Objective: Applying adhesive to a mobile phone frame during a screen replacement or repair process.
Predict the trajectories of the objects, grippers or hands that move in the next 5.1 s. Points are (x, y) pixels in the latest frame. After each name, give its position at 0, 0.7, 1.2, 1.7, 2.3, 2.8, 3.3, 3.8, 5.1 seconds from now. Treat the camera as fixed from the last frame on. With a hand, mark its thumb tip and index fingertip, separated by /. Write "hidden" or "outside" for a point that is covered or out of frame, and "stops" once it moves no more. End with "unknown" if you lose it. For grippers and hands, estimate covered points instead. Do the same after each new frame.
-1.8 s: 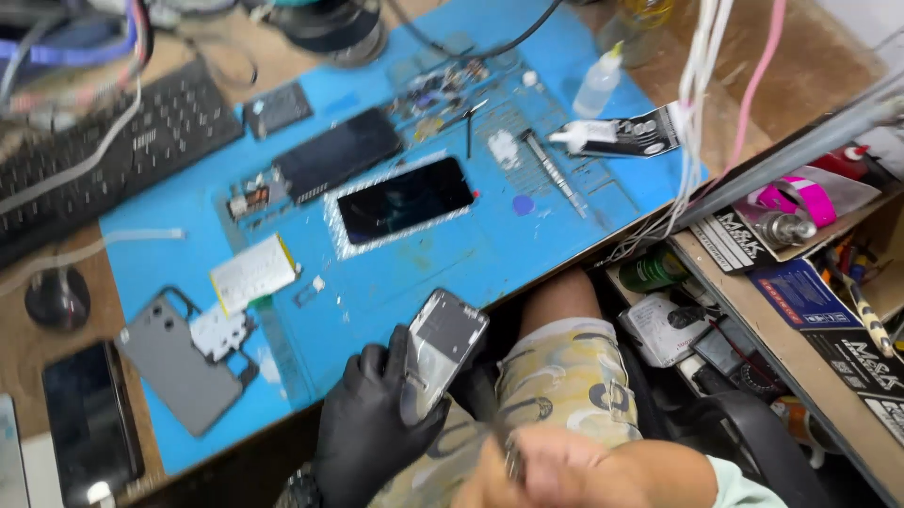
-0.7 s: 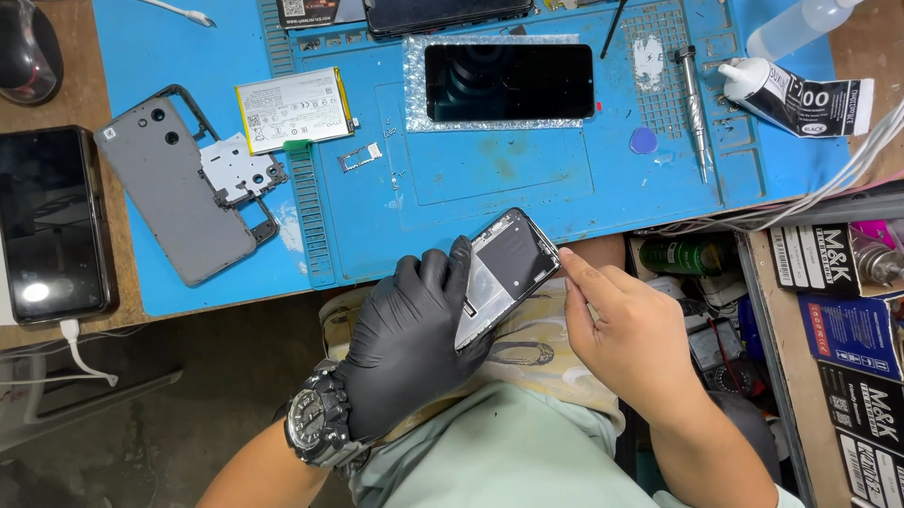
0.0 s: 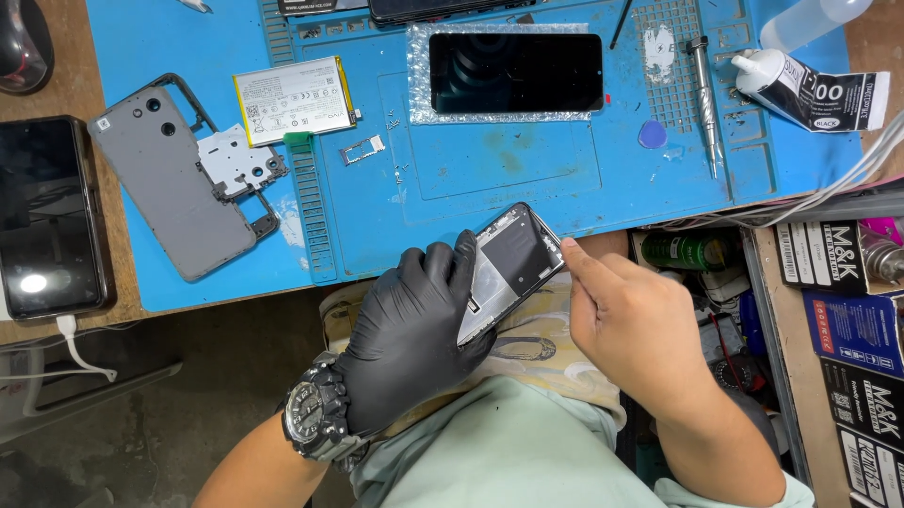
phone mid-frame, silver and black: (501, 277) (501, 265) (499, 233) (497, 233) stops
metal tweezers: (561, 243) (609, 211) (627, 205) (623, 193) (586, 197) (584, 193) (544, 195) (613, 196) (517, 199)
left hand: (491, 326)/(465, 238) (484, 311)/(498, 217) (465, 264)/(510, 225) (488, 284)/(515, 231) (491, 285)/(515, 229) (487, 283)/(517, 230) (491, 279)/(517, 230) (484, 279)/(515, 230) (489, 271)/(507, 226)
right hand: (594, 281)/(562, 243) (650, 225)/(611, 205) (662, 219)/(626, 197) (651, 195)/(621, 185) (622, 197)/(596, 188) (622, 197)/(595, 188) (590, 198)/(559, 190) (629, 205)/(611, 191) (564, 208)/(528, 201)

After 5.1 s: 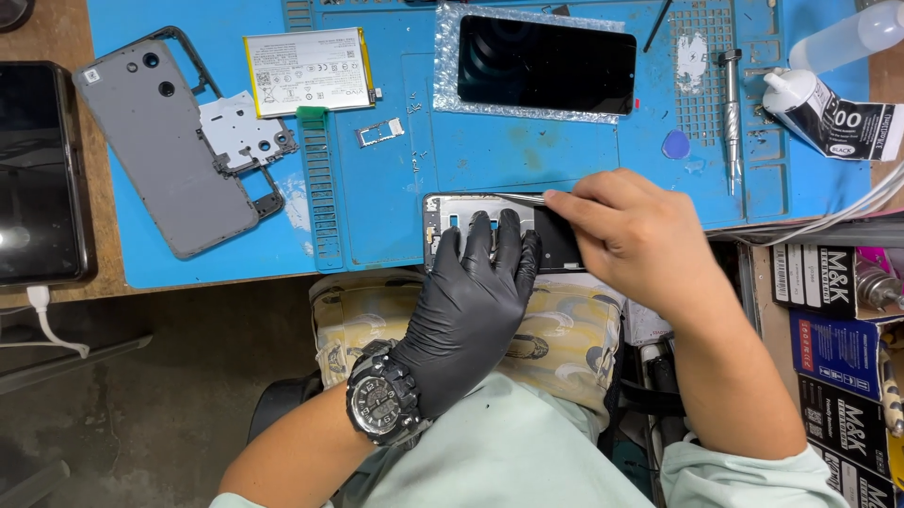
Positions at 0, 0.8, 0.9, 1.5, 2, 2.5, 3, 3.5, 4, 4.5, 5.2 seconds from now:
metal tweezers: (540, 199) (540, 203) (518, 202) (505, 200) (493, 201) (474, 205) (458, 197) (536, 199) (535, 199) (595, 217) (591, 352)
left hand: (505, 270)/(528, 226) (503, 269)/(527, 225) (502, 266)/(526, 224) (505, 277)/(529, 226) (504, 277)/(523, 225) (498, 269)/(515, 221) (496, 266)/(512, 223) (489, 285)/(523, 246) (484, 284)/(529, 245) (507, 269)/(514, 236) (537, 344)/(543, 331)
right hand: (587, 212)/(552, 202) (582, 210)/(551, 199) (563, 208)/(536, 198) (546, 208)/(524, 195) (540, 206)/(514, 193) (530, 207)/(499, 195) (503, 195)/(477, 187) (565, 201)/(548, 186) (559, 192)/(545, 194) (602, 221)/(597, 208) (600, 344)/(576, 330)

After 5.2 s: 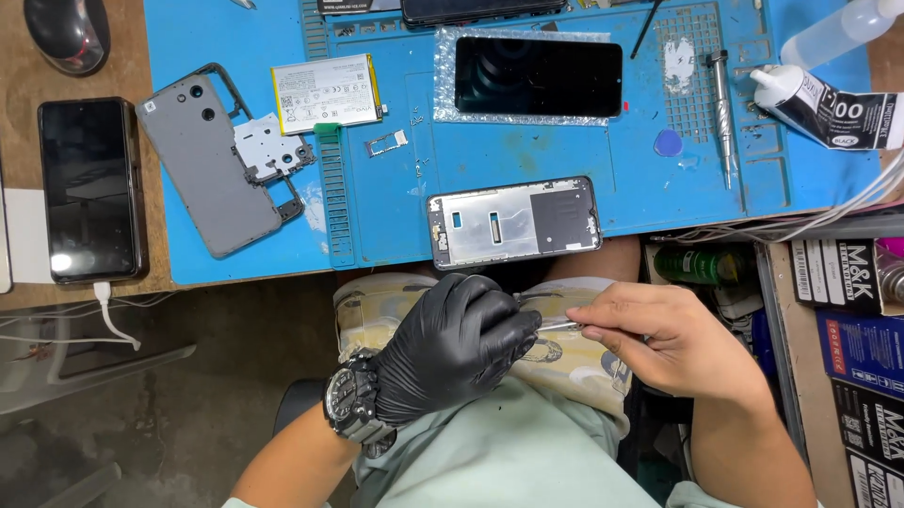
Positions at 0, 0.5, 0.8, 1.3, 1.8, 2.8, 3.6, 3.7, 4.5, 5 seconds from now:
phone mid-frame, silver and black: (514, 223) (514, 223) (514, 223) (514, 223) (513, 223) (554, 330) (473, 312) (471, 310) (480, 307) (482, 317)
metal tweezers: (568, 326) (649, 285) (639, 298) (620, 288) (701, 186) (705, 165) stops
left hand: (527, 327)/(533, 316) (490, 344)/(454, 346) (488, 309)/(496, 275) (458, 312)/(478, 294) (495, 286)/(487, 210) (511, 339)/(527, 205) (424, 373)/(515, 217) (428, 370)/(517, 219) (425, 365)/(501, 204) (433, 392)/(506, 209)
right hand: (593, 331)/(569, 318) (672, 294)/(659, 279) (664, 308)/(653, 291) (642, 304)/(632, 278) (711, 201)/(710, 180) (598, 298)/(561, 305) (555, 357)/(535, 359) (559, 357)/(540, 358) (503, 421)/(517, 325) (498, 391)/(518, 331)

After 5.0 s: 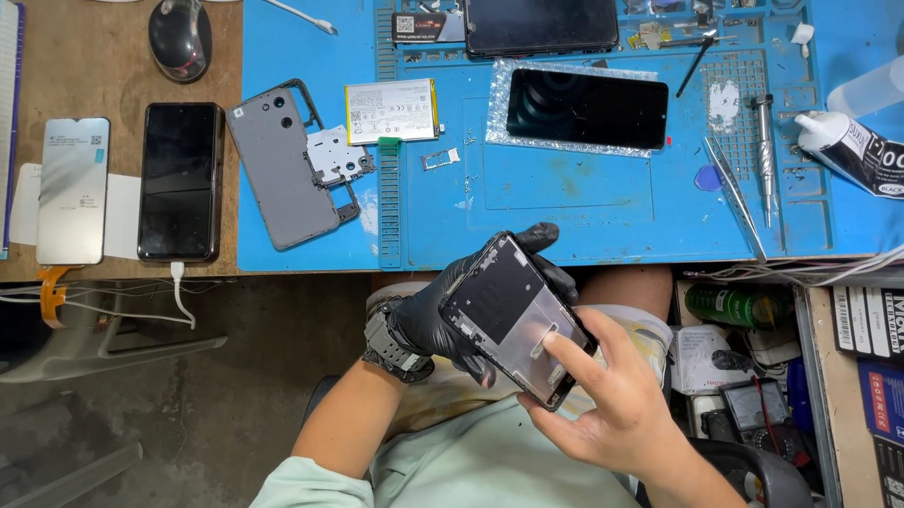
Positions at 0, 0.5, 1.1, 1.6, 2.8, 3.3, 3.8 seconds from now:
phone mid-frame, silver and black: (517, 320) (532, 339) (538, 331) (563, 244) (558, 228) stops
T-7000 glue tube: (856, 154) (856, 154) (856, 154) (856, 154) (663, 248) (565, 222) (554, 270)
small white glue cap: (805, 121) (805, 121) (805, 121) (805, 121) (559, 270) (462, 246) (435, 280)
left hand: (470, 379)/(547, 222) (451, 390)/(548, 257) (454, 375)/(533, 245) (506, 301)/(493, 200) (573, 320)/(562, 204) (526, 261)/(508, 197) (496, 300)/(498, 231)
right hand: (525, 395)/(550, 336) (546, 403)/(567, 356) (565, 397)/(579, 338) (618, 276)/(600, 219) (644, 272)/(619, 230) (683, 225)/(709, 202) (781, 266)/(774, 239)

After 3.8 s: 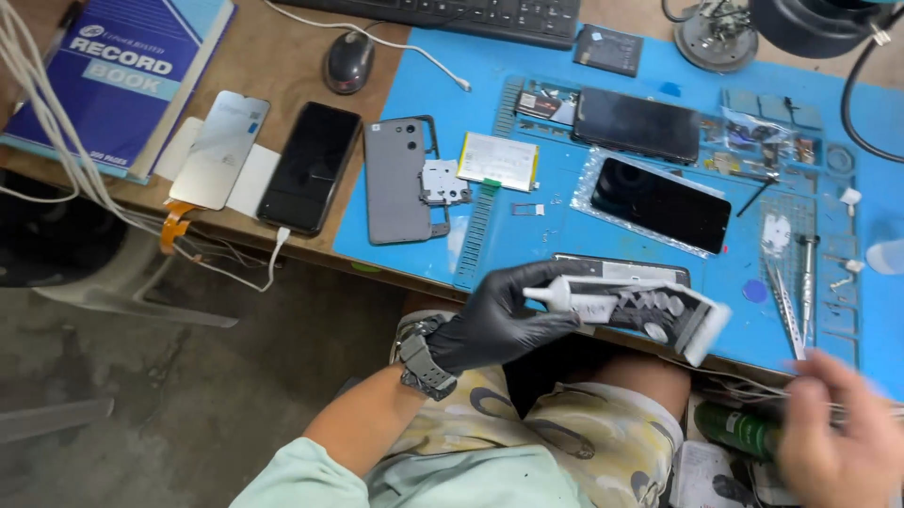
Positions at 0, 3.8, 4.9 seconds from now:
T-7000 glue tube: (638, 310) hidden (712, 317)
small white glue cap: (535, 294) hidden (641, 295)
left hand: (581, 324)/(595, 269) (315, 243)/(278, 201) (322, 241)/(281, 202)

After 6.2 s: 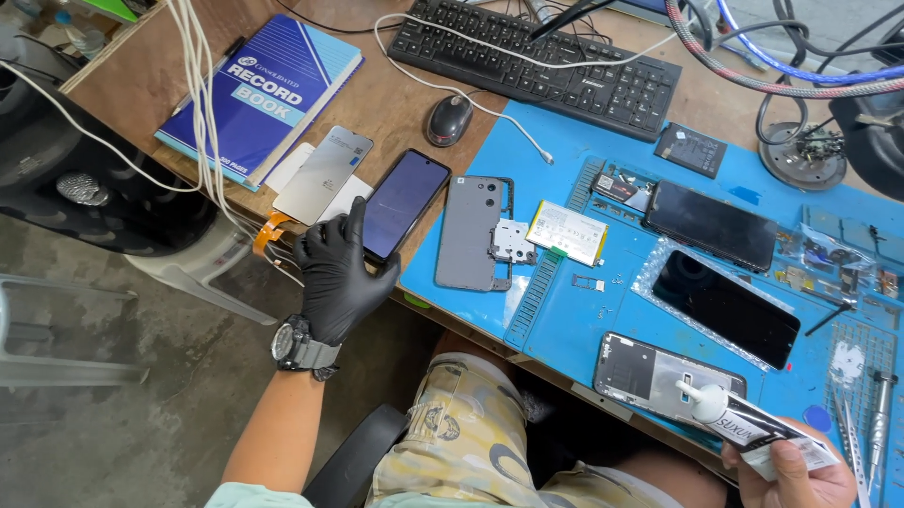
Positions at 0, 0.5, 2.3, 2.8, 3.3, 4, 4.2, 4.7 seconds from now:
T-7000 glue tube: (763, 430) (764, 432) hidden (641, 506) (705, 490) (690, 495) stops
small white glue cap: (688, 389) (690, 394) hidden hidden (577, 313) (581, 308) (581, 308) hidden
left hand: (396, 255)/(359, 197) (402, 260)/(360, 206) (583, 506)/(611, 490) (589, 466)/(616, 452) (578, 326)/(586, 305) (570, 324)/(593, 283) (573, 329)/(599, 286) (618, 414)/(652, 330)

